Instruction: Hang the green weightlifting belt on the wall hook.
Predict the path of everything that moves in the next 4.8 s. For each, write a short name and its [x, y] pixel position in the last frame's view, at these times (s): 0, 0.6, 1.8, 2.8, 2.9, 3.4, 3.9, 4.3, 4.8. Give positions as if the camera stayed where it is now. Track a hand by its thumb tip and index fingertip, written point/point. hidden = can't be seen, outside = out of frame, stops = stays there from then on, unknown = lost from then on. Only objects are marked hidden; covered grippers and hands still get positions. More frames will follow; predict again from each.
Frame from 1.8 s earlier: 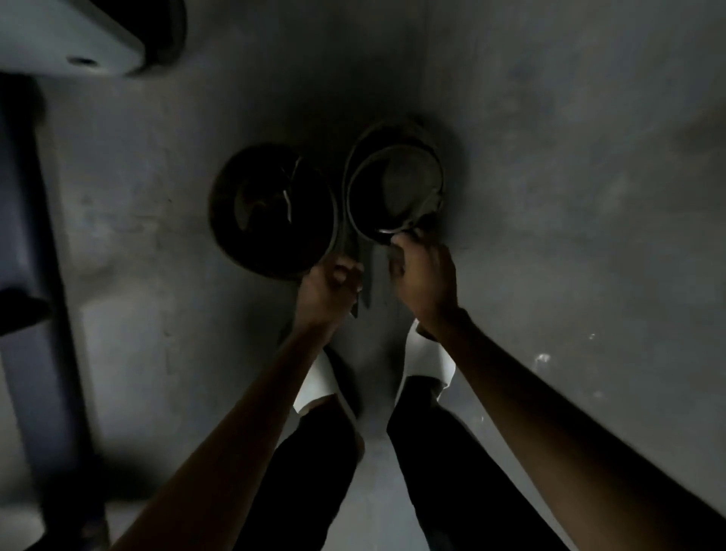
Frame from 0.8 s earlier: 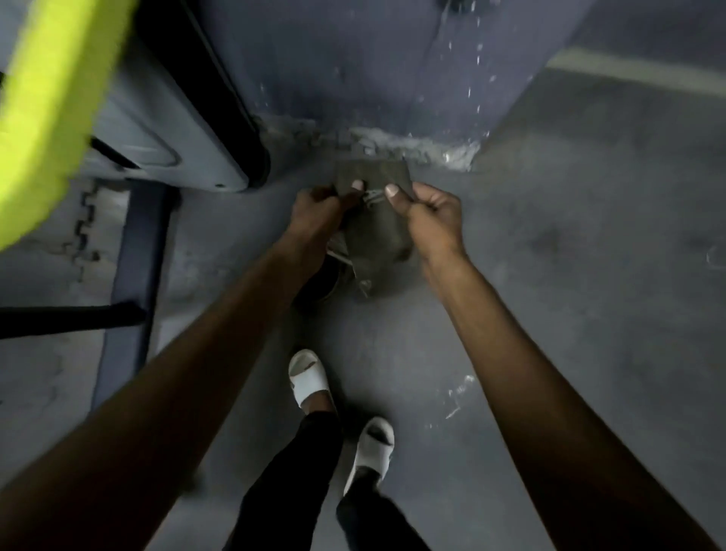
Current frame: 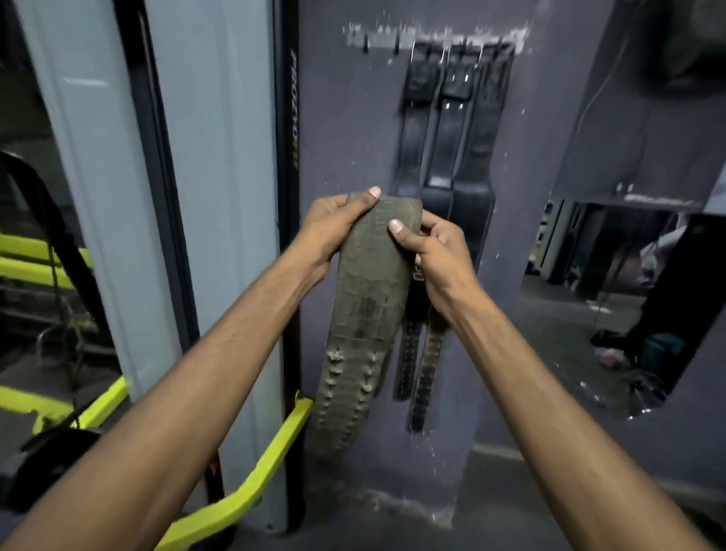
green weightlifting belt: [370, 290] [366, 214] [367, 225] [376, 276] [364, 272] [379, 284] [427, 289] [419, 280] [391, 234]
left hand: [379, 194]/[378, 215] [332, 320]/[313, 337] outside [343, 12]/[377, 63] [347, 22]/[387, 78] [361, 110]/[383, 100] [450, 110]/[452, 98] [416, 133]/[428, 153] [380, 140]/[381, 128]
right hand: [389, 228]/[387, 217] outside outside [408, 51]/[407, 45] [398, 77]/[408, 64] [427, 74]/[412, 76] [531, 64]/[491, 114] [459, 144]/[450, 140] [410, 117]/[402, 136]

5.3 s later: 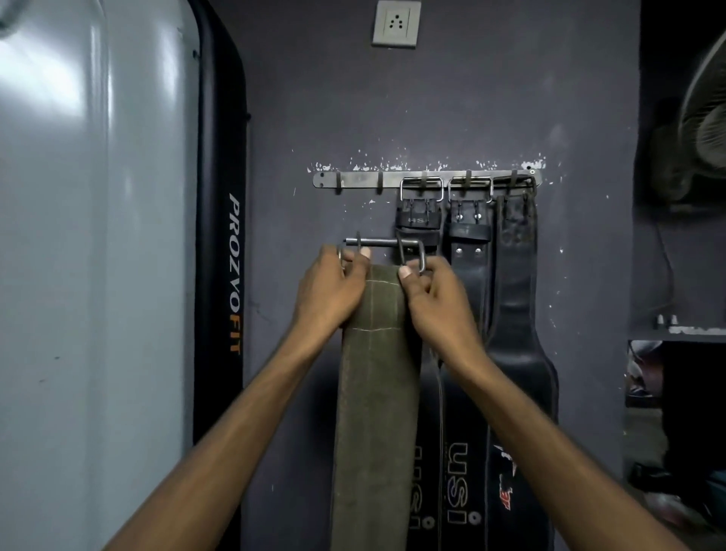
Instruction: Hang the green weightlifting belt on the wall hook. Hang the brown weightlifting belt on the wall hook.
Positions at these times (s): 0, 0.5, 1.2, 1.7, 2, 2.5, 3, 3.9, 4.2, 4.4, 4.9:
green weightlifting belt: [377, 415] [393, 330] [376, 352] [380, 401] stops
left hand: [367, 247]/[357, 263] [377, 189]/[356, 175] [374, 249]/[355, 219] [358, 396]/[352, 365] outside/[356, 539] outside outside unknown
right hand: [403, 265]/[403, 272] [399, 185]/[415, 166] [395, 228]/[408, 210] [386, 364]/[391, 351] [398, 533]/[400, 521] outside outside outside outside outside outside

